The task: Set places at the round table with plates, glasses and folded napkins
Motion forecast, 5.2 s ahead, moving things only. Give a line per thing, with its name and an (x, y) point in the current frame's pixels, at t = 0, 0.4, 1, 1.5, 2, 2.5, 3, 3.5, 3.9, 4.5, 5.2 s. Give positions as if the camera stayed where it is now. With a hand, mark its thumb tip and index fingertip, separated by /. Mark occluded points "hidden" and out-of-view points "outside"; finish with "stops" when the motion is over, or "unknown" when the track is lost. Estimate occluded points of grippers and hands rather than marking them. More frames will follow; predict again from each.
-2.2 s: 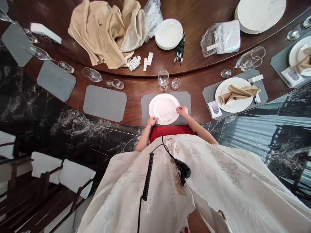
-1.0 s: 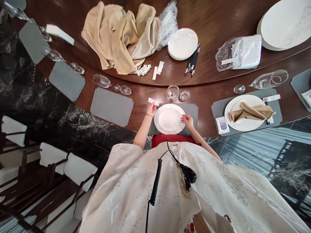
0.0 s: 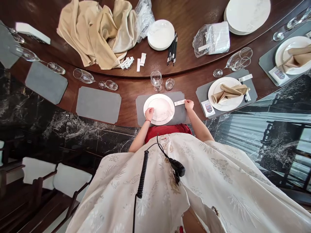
pair of black chopsticks: hidden hidden hidden hidden hidden hidden (173, 52) (181, 58) (170, 87) (164, 112) (172, 110)
left hand: (153, 109)/(154, 109) (151, 111)/(153, 111) (151, 106)/(152, 106) (144, 112)/(145, 111) (144, 112)/(146, 111) (138, 100)/(139, 101) (149, 95)/(148, 98) (146, 97)/(147, 99) (164, 93)/(166, 93) (163, 100)/(169, 102) (170, 108)/(174, 116)
right hand: (185, 101)/(184, 102) (183, 101)/(184, 101) (184, 102)/(184, 103) (184, 101)/(184, 102) (184, 101)/(184, 102) (186, 100)/(187, 100) (174, 64)/(176, 61) (185, 71)/(186, 71) (170, 99)/(173, 108) (176, 108)/(170, 104) (175, 111)/(174, 111)

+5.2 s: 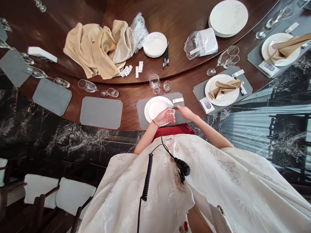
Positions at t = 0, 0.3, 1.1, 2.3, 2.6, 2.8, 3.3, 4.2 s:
slim white toothpick packet: (137, 72) (137, 72) (137, 72) (137, 72) (137, 72) (136, 70) (141, 93) (179, 116)
left hand: (170, 107)/(175, 113) (161, 105)/(166, 108) (160, 105)/(163, 106) (151, 102)/(152, 101) unknown
right hand: (175, 110)/(174, 110) (173, 116)/(175, 118) (175, 117)/(176, 121) (175, 117)/(179, 118) (179, 115)/(181, 116) (181, 114)/(182, 116) (174, 111)/(173, 113) (181, 116)/(180, 117)

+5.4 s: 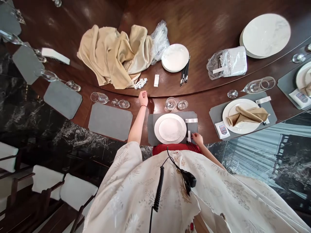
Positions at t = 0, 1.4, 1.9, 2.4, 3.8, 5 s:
left hand: (146, 93)/(147, 91) (155, 85)/(151, 81) (160, 53)/(160, 54) (159, 51)/(159, 53) (148, 128)/(150, 127) (148, 121)/(149, 119)

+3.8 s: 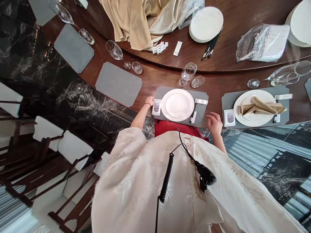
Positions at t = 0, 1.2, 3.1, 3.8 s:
beige cloth napkin: (165, 16) (165, 16) hidden outside
left hand: (153, 102)/(155, 101) (156, 94)/(157, 92) unknown
right hand: (209, 119)/(206, 117) (202, 113)/(199, 112) (199, 112)/(195, 113) (199, 109)/(196, 110)

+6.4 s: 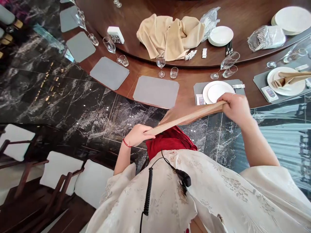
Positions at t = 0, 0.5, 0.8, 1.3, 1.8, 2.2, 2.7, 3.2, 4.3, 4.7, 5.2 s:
beige cloth napkin: (187, 116) (179, 76) (165, 87) (167, 96) (166, 93) (155, 94) (140, 94) (140, 91) (120, 87) (111, 76) (111, 65)
left hand: (157, 135)/(151, 135) (141, 79)/(142, 81) (137, 83)/(138, 84) (133, 87)/(136, 87) (150, 96)/(153, 95) (159, 98)/(163, 95) (141, 83)/(148, 89) (140, 86)/(147, 90) (109, 62)/(118, 73) (69, 36)/(79, 51) (77, 22)/(87, 30)

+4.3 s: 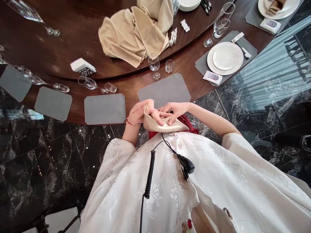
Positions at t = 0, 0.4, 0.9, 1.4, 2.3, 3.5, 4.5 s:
beige cloth napkin: (163, 122) (140, 116) (132, 105) (172, 96) (168, 102) (173, 97) (173, 97)
left hand: (145, 107)/(147, 109) (84, 112)/(94, 117) (69, 87)/(78, 86) (161, 79)/(162, 82) (148, 117)/(149, 119) unknown
right hand: (170, 128)/(166, 121) (175, 105)/(180, 103) (191, 105)/(186, 101) (208, 100)/(201, 100) unknown

